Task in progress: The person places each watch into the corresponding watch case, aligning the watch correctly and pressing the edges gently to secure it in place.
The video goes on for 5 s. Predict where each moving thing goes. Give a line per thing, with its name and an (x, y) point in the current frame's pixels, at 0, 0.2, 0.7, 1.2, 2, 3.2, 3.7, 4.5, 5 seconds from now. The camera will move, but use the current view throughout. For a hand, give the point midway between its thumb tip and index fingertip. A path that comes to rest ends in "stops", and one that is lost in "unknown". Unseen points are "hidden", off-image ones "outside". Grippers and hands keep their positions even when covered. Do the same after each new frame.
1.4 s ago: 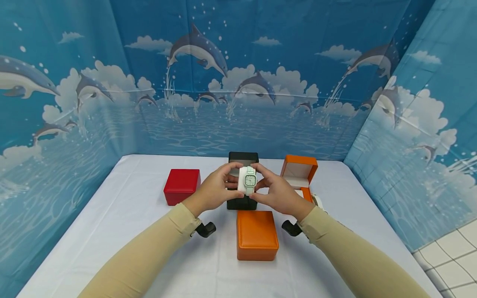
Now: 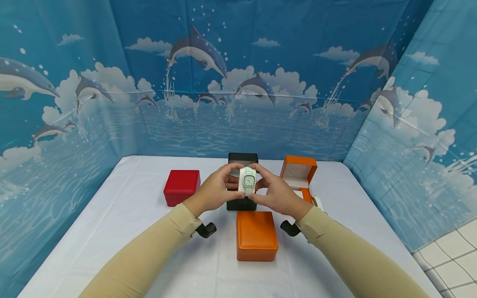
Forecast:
pale green wristwatch: (249, 181) (249, 181) (248, 181) (247, 181) (246, 181) (243, 182) (242, 187) stops
white watch pillow: (245, 181) (245, 181) (245, 181) (245, 182) (244, 182) (242, 184) (241, 189) stops
right hand: (254, 181) (254, 181) (253, 181) (253, 181) (255, 181) (254, 183) (252, 189) stops

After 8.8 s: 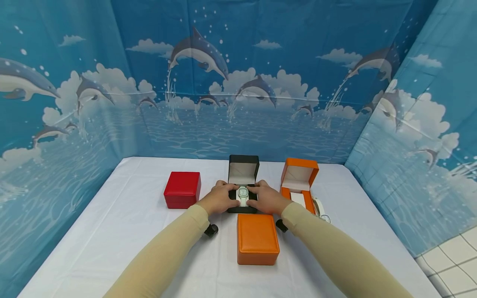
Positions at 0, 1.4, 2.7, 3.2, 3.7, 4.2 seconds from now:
left hand: (247, 195) (247, 195) (237, 155) (240, 157) (240, 160) (241, 163)
right hand: (254, 195) (254, 195) (265, 154) (261, 157) (261, 160) (262, 164)

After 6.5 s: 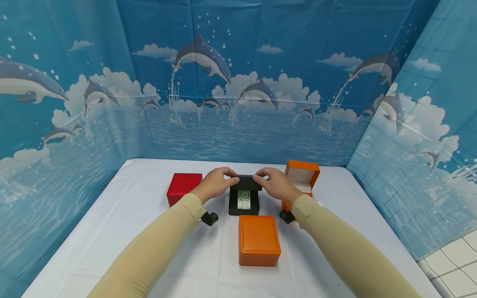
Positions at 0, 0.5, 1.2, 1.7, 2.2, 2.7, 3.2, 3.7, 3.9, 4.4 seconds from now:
left hand: (245, 178) (245, 179) (244, 180) (244, 182) (244, 183) (243, 185) (243, 187) (244, 191) (244, 193) (244, 197)
right hand: (261, 177) (261, 179) (261, 181) (261, 183) (261, 184) (260, 186) (260, 188) (260, 193) (260, 195) (262, 198)

